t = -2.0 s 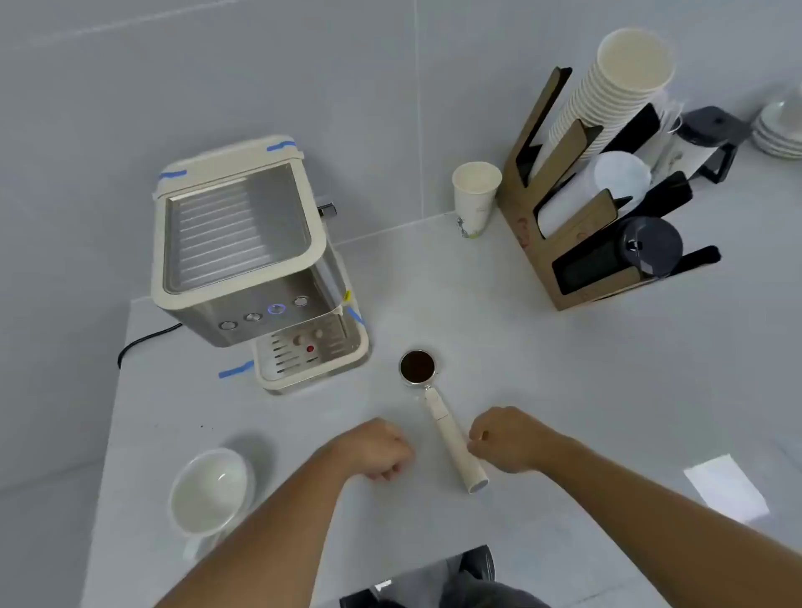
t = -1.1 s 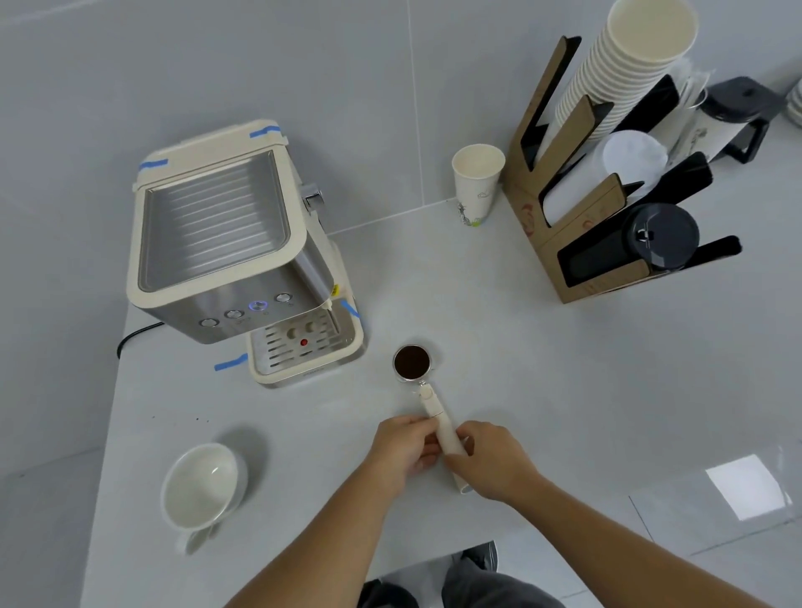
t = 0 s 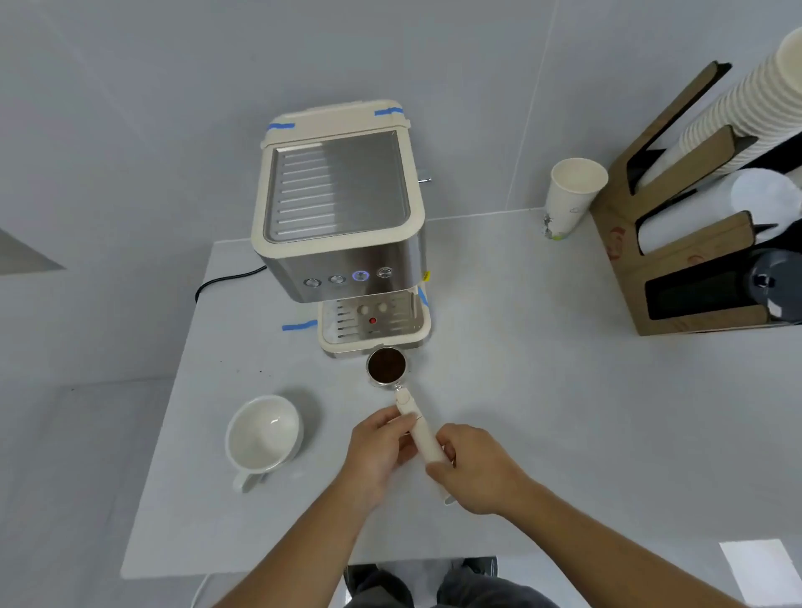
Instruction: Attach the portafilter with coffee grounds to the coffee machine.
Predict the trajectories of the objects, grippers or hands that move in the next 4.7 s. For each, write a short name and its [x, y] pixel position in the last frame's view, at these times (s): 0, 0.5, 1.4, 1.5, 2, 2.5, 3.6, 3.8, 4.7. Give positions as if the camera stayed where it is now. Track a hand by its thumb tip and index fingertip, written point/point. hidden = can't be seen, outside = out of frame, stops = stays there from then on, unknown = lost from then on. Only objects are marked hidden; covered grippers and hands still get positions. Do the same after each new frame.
cream-handled portafilter: [415, 421] [380, 420] [378, 408] [379, 408] [374, 396] [372, 367] [356, 330] [353, 329] [332, 327]
left hand: [415, 418]/[421, 412] [379, 417]/[384, 413] [378, 402]/[384, 391] [379, 401]/[384, 392] [346, 363]/[350, 352] [318, 221]/[324, 195] [372, 202]/[378, 159] stops
right hand: [432, 460]/[444, 463] [385, 464]/[387, 445] [373, 461]/[370, 441] [374, 460]/[370, 442] [368, 445]/[364, 412] [364, 407]/[363, 388] [344, 361]/[340, 339] [340, 359]/[336, 334] [310, 349]/[320, 326]

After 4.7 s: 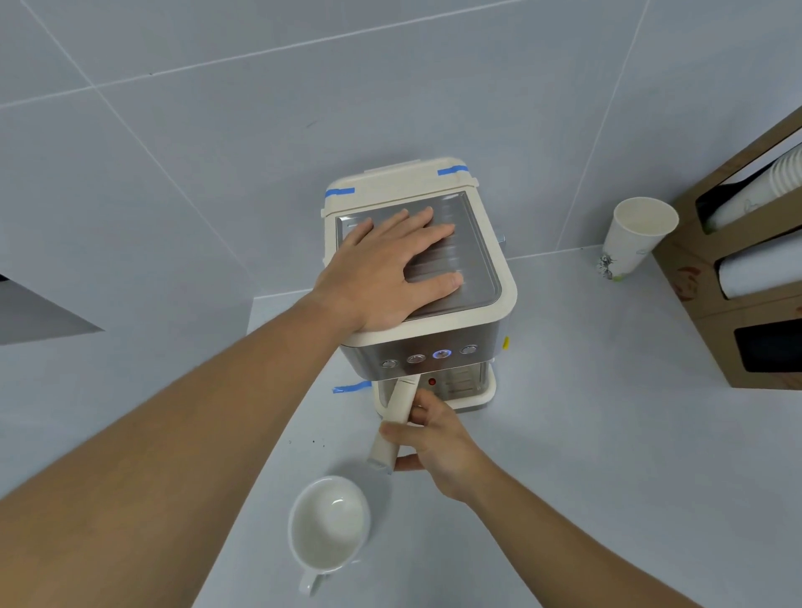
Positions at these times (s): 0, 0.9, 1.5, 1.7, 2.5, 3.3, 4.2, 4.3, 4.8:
cream-handled portafilter: [400, 401] [378, 396] [365, 395] [360, 393] [395, 406] [430, 406] stops
left hand: [457, 274]/[451, 223] [457, 274]/[452, 223] [457, 274]/[452, 223] [457, 274]/[451, 223] [457, 274]/[452, 224] [454, 277]/[453, 225] [450, 272]/[449, 226] [450, 272]/[447, 227] [422, 305]/[423, 301]
right hand: [380, 429]/[385, 399] [345, 419]/[360, 388] [334, 410]/[353, 387] [332, 406]/[352, 388] [369, 440]/[372, 398] [410, 442]/[408, 409] [415, 437]/[413, 422] [420, 438]/[413, 420] [453, 445]/[444, 436]

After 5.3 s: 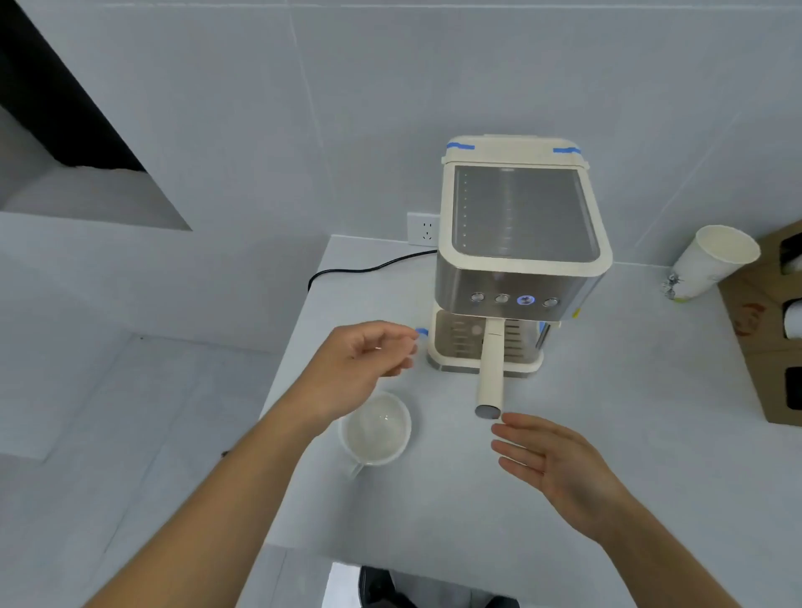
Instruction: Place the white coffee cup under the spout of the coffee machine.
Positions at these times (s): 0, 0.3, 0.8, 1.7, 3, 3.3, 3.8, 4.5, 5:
white ceramic coffee cup: [376, 429] [376, 429] [376, 429] [375, 427] [480, 411] [486, 385] [487, 351] [485, 339] [486, 333]
left hand: [403, 341]/[419, 337] [335, 404]/[347, 403] [329, 450]/[336, 453] [343, 435]/[354, 430] [446, 415]/[458, 418] [455, 389]/[462, 390] [454, 355]/[461, 362] [456, 344]/[465, 346] [451, 362]/[453, 365]
right hand: [514, 435]/[502, 421] [470, 466]/[462, 456] [419, 448]/[419, 440] [408, 434]/[399, 423] [511, 419]/[504, 405] [518, 397]/[514, 390] [512, 371]/[513, 360] [506, 359]/[509, 347] [511, 362]/[508, 348]

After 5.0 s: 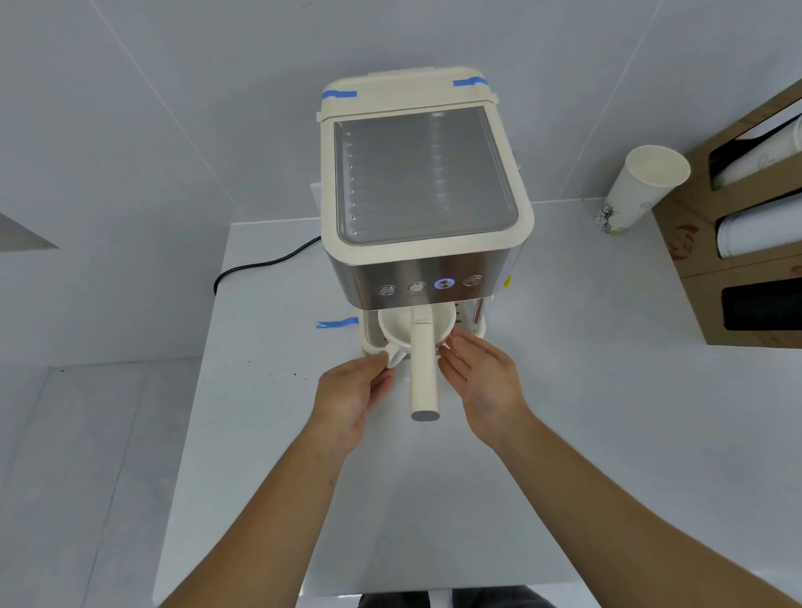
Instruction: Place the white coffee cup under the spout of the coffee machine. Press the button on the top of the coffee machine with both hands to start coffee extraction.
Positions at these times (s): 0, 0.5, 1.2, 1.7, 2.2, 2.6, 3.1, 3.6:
left hand: [384, 356]/[388, 358] [389, 343]/[390, 346] [386, 343]/[390, 352] [355, 350]/[370, 353] [367, 270]/[371, 240] [400, 249]/[398, 191] [401, 248]/[400, 183] [402, 251]/[400, 183]
right hand: [447, 347]/[440, 334] [444, 323]/[436, 316] [451, 333]/[440, 330] [503, 314]/[475, 310] [478, 239]/[461, 193] [445, 274]/[435, 197] [442, 284]/[441, 209] [445, 288]/[443, 213]

